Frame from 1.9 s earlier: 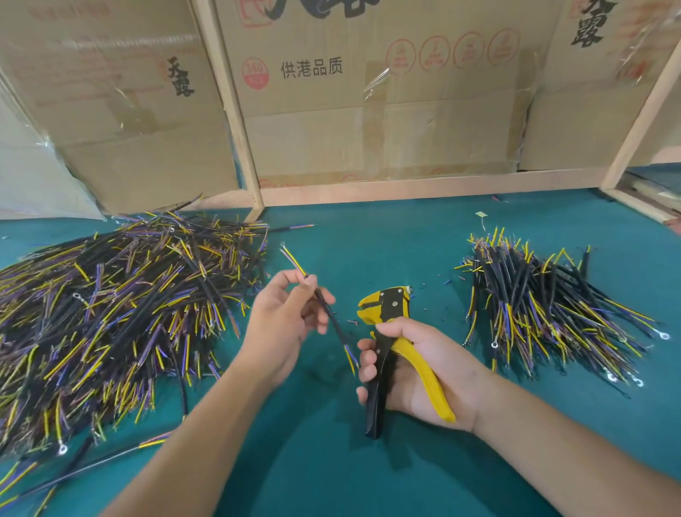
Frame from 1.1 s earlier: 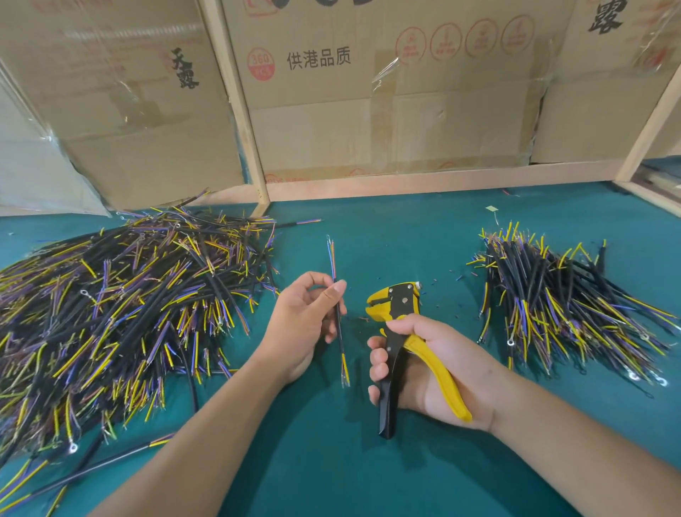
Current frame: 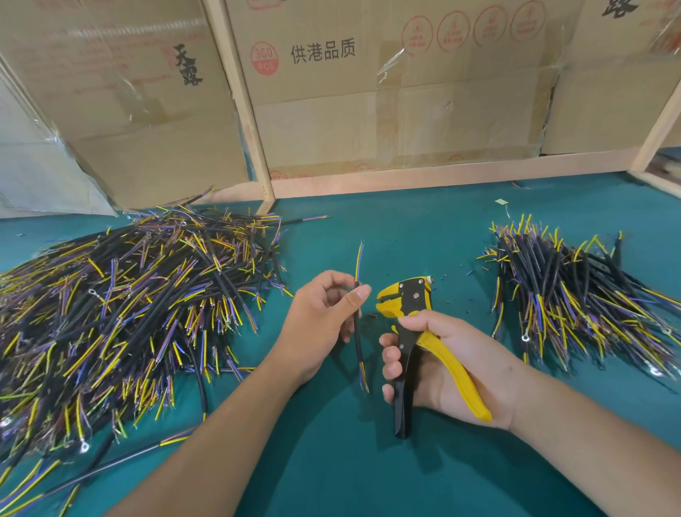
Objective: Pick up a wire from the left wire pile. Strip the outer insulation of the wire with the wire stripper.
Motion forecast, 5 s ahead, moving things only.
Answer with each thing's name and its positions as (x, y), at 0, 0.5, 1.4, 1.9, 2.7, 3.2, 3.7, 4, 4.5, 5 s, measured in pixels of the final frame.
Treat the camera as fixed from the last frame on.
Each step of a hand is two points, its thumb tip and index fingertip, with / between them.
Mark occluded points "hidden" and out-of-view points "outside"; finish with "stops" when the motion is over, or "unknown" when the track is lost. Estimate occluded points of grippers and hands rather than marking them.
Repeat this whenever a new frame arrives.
yellow and black wire stripper: (416, 338) (430, 318) (448, 303) (445, 303) (439, 304) (440, 304) (441, 304) (438, 304) (437, 307) (432, 315)
black sheathed wire with colored cores: (356, 320) (344, 341) (351, 347) (335, 326) (344, 319) (343, 313) (340, 313) (332, 310) (329, 321) (320, 307)
left hand: (364, 287)/(356, 288) (312, 356)/(340, 349) (379, 343)/(371, 341) (350, 322)/(362, 320) (361, 316)/(387, 301) (358, 306)/(392, 293) (368, 308)/(375, 311) (352, 296)/(368, 305) (338, 293)/(357, 298) (336, 276)/(353, 275)
right hand: (393, 327)/(377, 348) (407, 314)/(392, 327) (428, 284)/(415, 298) (426, 285)/(414, 299) (420, 285)/(406, 301) (419, 285)/(406, 302) (418, 287)/(404, 303) (418, 290)/(404, 304) (413, 302)/(400, 311) (402, 321)/(384, 323)

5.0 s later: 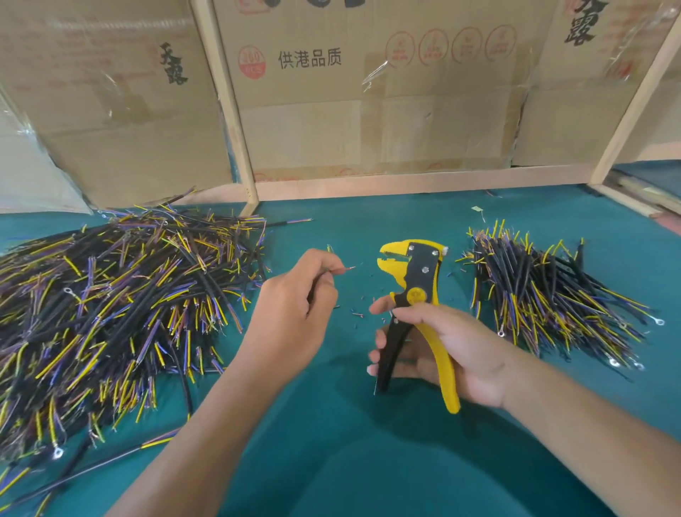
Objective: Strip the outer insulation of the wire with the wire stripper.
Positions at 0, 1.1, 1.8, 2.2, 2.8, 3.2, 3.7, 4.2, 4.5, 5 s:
yellow and black wire stripper: (416, 311) (423, 327) (432, 329) (426, 337) (425, 338) (414, 337) (419, 338) (425, 338) stops
black sheathed wire with colored cores: (310, 304) (332, 304) (336, 302) (327, 308) stops
left hand: (326, 273)/(341, 273) (339, 277)/(360, 266) (351, 280)/(376, 265) (356, 269)/(360, 281) (345, 278)/(340, 296) (350, 278)/(350, 297) stops
right hand: (388, 317)/(371, 320) (395, 354)/(382, 352) (391, 333)/(401, 361) (387, 343)/(399, 374) (386, 346)/(399, 374) (388, 349)/(381, 369) (390, 352)/(386, 370) (391, 349)/(401, 372) (395, 352)/(392, 366) (392, 351)/(403, 369)

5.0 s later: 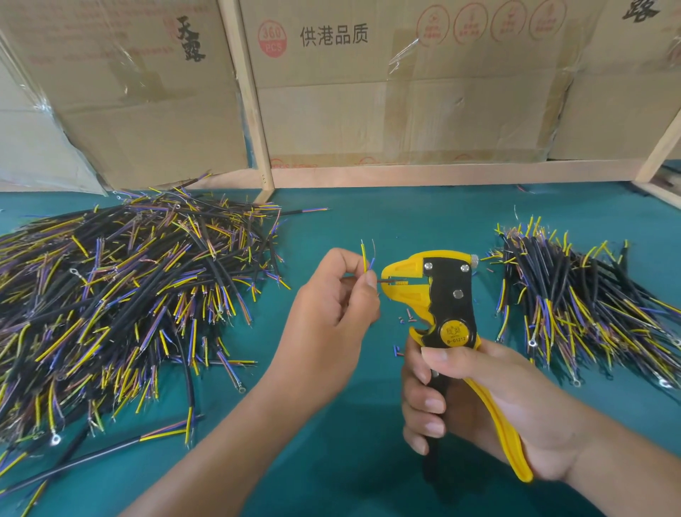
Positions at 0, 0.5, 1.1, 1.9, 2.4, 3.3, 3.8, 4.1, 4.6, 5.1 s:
yellow and black wire stripper: (453, 345) (461, 345) (466, 335) (459, 323) (454, 332) (452, 348) (458, 349) (456, 350) (452, 352) (459, 350)
black sheathed wire with colored cores: (343, 303) (343, 303) (336, 297) (329, 305) (329, 305) (330, 306) (332, 306) (329, 314) stops
left hand: (373, 273)/(367, 294) (375, 271)/(368, 294) (373, 274)/(363, 294) (367, 284)/(361, 286) (361, 283)/(363, 301) (369, 286)/(365, 296) (371, 284)/(369, 297) (369, 307)/(365, 314) (372, 310)/(367, 311) (380, 309)/(373, 302)
right hand: (414, 359)/(424, 379) (415, 356)/(430, 392) (423, 337)/(448, 380) (429, 329)/(413, 347) (426, 340)/(412, 363) (423, 366)/(416, 384) (420, 364)/(434, 392) (417, 363)/(433, 393) (418, 367)/(425, 395) (417, 350)/(441, 393)

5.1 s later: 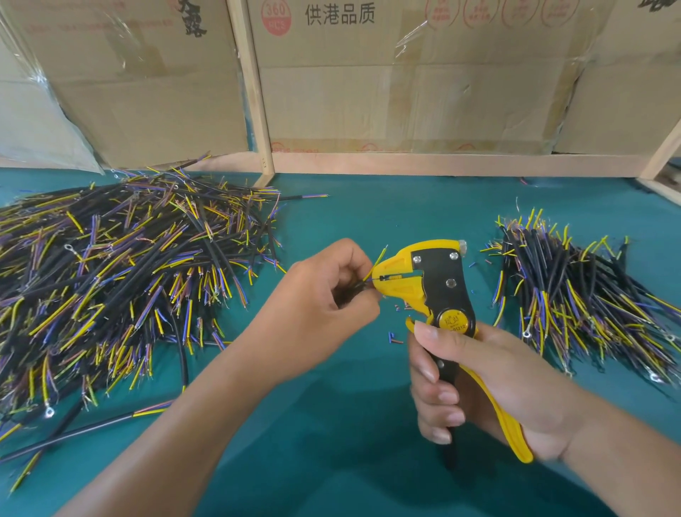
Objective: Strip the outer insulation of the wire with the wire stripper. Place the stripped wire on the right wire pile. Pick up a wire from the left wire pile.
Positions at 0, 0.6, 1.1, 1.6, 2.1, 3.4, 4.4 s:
yellow and black wire stripper: (453, 336) (447, 328) (436, 331) (426, 338) (428, 338) (419, 341) (418, 343)
black sheathed wire with colored cores: (327, 298) (300, 300) (283, 300) (273, 294) (319, 296) hidden hidden
left hand: (376, 294)/(369, 287) (342, 299)/(344, 282) (328, 306)/(333, 290) (331, 298)/(324, 284) (373, 274)/(361, 286) (284, 285)/(281, 288) (185, 326)/(200, 313)
right hand: (411, 335)/(433, 378) (411, 315)/(432, 367) (406, 327)/(419, 375) (404, 334)/(389, 365) (404, 319)/(390, 354) (399, 325)/(380, 356) (399, 328)/(377, 359)

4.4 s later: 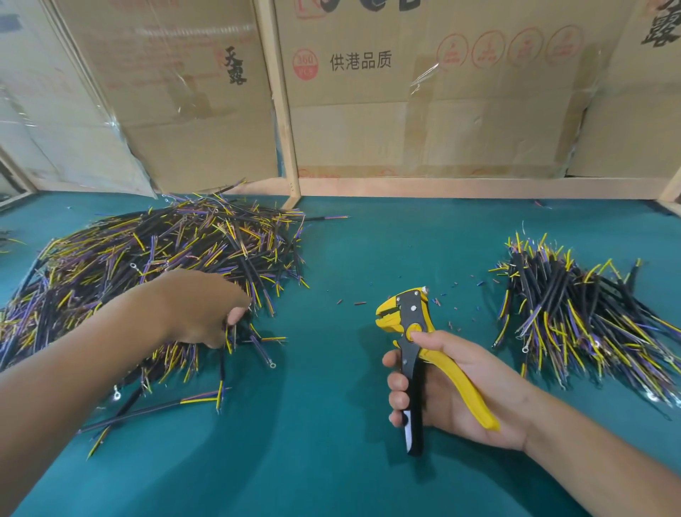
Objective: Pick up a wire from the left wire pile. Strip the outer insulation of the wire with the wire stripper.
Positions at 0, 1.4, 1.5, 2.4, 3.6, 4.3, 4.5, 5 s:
yellow and black wire stripper: (419, 352) (419, 351) (420, 351) (436, 330) stops
black sheathed wire with colored cores: (234, 319) (311, 281) (333, 277) (363, 305) (352, 308) (328, 313) (345, 302) (365, 311)
left hand: (223, 330)/(235, 320) (318, 268)/(301, 278) (339, 263)/(330, 264) (384, 276)/(394, 288) (369, 263)/(377, 273) (329, 253)/(326, 255) (363, 260)/(358, 269) (396, 287)/(398, 296)
right hand: (402, 337)/(383, 365) (402, 338)/(383, 365) (404, 337)/(384, 363) (419, 320)/(398, 334) stops

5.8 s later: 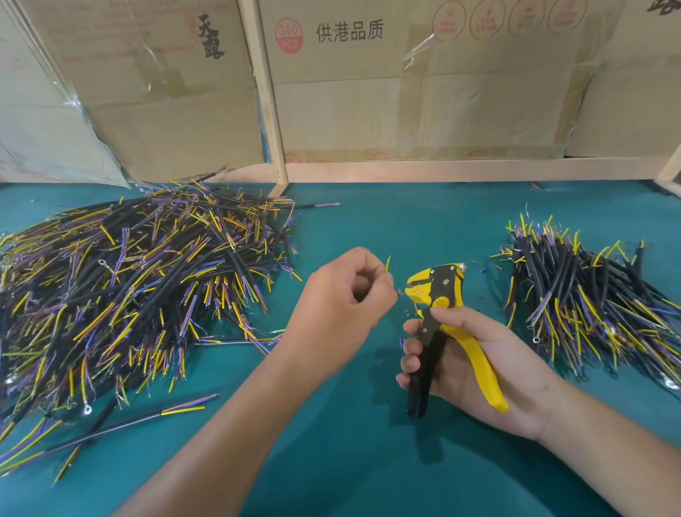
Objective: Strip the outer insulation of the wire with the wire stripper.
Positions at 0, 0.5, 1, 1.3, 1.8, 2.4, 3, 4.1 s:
yellow and black wire stripper: (441, 325) (465, 310) (470, 313) (475, 312) (475, 312) (455, 333) (459, 335) (500, 296)
black sheathed wire with colored cores: (351, 303) (365, 310) (386, 330) (390, 328) (375, 323) (349, 296) (350, 297) (341, 297)
left hand: (387, 278)/(382, 293) (400, 282)/(402, 302) (422, 300)/(426, 328) (434, 311)/(427, 316) (416, 291)/(410, 309) (385, 267)/(381, 280) (385, 269)/(384, 282) (375, 264)/(374, 279)
right hand: (423, 317)/(400, 333) (430, 315)/(419, 310) (439, 311)/(430, 320) (440, 310)/(435, 316) (441, 311)/(435, 318) (423, 362)/(417, 364) (421, 341)/(425, 367) (462, 276)/(460, 315)

